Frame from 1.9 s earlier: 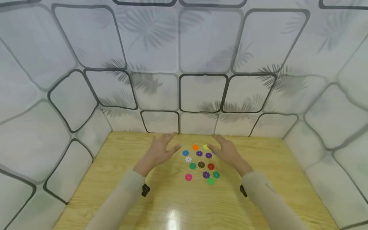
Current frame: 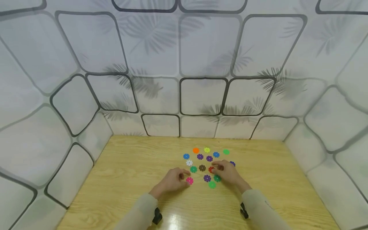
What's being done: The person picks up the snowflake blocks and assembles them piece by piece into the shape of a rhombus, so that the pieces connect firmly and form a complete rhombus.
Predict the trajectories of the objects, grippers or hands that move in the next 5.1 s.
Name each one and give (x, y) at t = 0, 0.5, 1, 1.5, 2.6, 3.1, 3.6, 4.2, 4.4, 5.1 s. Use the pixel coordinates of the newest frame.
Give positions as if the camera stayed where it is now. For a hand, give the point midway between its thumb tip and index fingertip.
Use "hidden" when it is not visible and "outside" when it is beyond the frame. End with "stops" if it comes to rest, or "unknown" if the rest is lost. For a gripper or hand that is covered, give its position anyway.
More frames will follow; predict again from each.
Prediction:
pink snowflake block: (190, 181) (190, 181) (189, 181) (189, 181) (186, 167) (188, 156) (191, 152) (192, 152) (192, 152) (190, 154)
red snowflake block: (212, 169) (212, 170) (212, 170) (213, 169) (212, 163) (204, 154) (201, 152) (198, 151) (198, 151) (196, 154)
left hand: (190, 180) (190, 181) (189, 182) (188, 181) (186, 166) (188, 155) (191, 151) (192, 150) (192, 151) (193, 154)
right hand: (211, 167) (211, 168) (211, 169) (212, 169) (212, 164) (204, 155) (202, 152) (199, 152) (199, 152) (195, 155)

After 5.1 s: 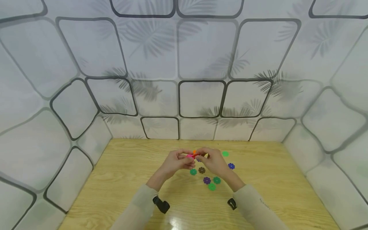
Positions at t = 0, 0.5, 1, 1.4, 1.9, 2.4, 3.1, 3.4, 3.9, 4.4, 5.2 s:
brown snowflake block: (202, 170) (202, 170) (202, 170) (202, 170) (202, 170) (202, 169) (203, 165) (203, 161) (201, 156) (198, 153) (197, 152)
right hand: (195, 156) (199, 157) (203, 162) (203, 165) (202, 168) (202, 169) (204, 165) (203, 161) (202, 155) (199, 151) (197, 150)

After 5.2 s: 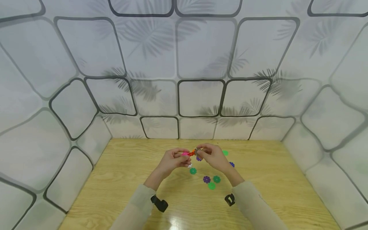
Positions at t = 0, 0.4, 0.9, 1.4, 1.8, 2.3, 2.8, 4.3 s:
pink snowflake block: (185, 155) (186, 155) (186, 155) (182, 157) (179, 157) stops
red snowflake block: (191, 154) (191, 155) (191, 154) (188, 156) (186, 156) (184, 155) stops
right hand: (197, 149) (196, 151) (196, 150) (194, 154) (199, 153) (211, 164) (217, 173) (217, 177)

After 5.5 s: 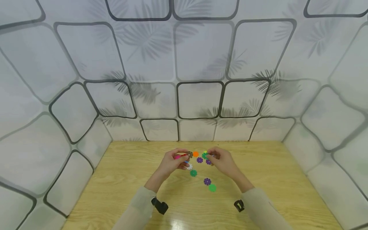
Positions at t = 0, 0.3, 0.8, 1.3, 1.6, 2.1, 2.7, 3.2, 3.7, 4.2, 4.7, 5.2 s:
teal green snowflake block: (205, 156) (202, 154) (200, 153) (198, 154) (197, 154) (197, 155) (197, 155) (196, 152) (191, 150) stops
left hand: (189, 154) (189, 154) (190, 155) (192, 155) (192, 155) (194, 158) (195, 158) (193, 155) (189, 152) stops
right hand: (206, 156) (203, 154) (200, 153) (199, 153) (198, 153) (197, 153) (197, 153) (200, 153) (206, 166) (209, 176) (207, 181) (206, 179)

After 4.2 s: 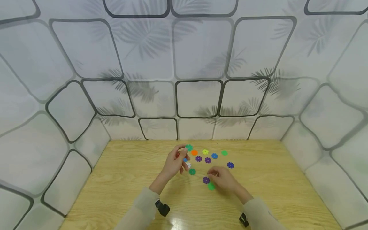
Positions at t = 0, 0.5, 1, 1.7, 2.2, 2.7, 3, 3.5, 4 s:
purple snowflake block: (206, 180) (205, 180) (205, 179) (205, 172) (202, 156) (198, 152) (198, 151) stops
right hand: (207, 175) (206, 180) (205, 179) (206, 171) (203, 156) (200, 152) (199, 151) stops

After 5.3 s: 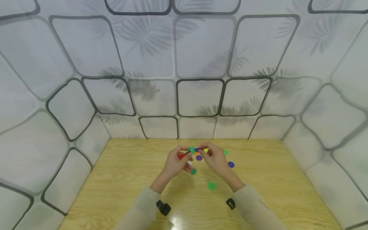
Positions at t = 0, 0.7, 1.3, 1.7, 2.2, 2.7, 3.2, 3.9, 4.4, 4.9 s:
red snowflake block: (181, 156) (183, 159) (184, 168) (184, 168) (182, 165) stops
teal green snowflake block: (192, 150) (192, 151) (188, 153) (187, 153) (183, 151) stops
purple snowflake block: (197, 149) (196, 151) (194, 152) (194, 152) (189, 149) stops
light green snowflake block: (212, 186) (212, 186) (212, 186) (212, 186) (212, 186) (212, 186) (211, 186) (211, 186) (210, 187) (207, 172)
right hand: (198, 150) (198, 150) (195, 152) (196, 151) (203, 162) (208, 177) (208, 185) (209, 186) (209, 183) (208, 169)

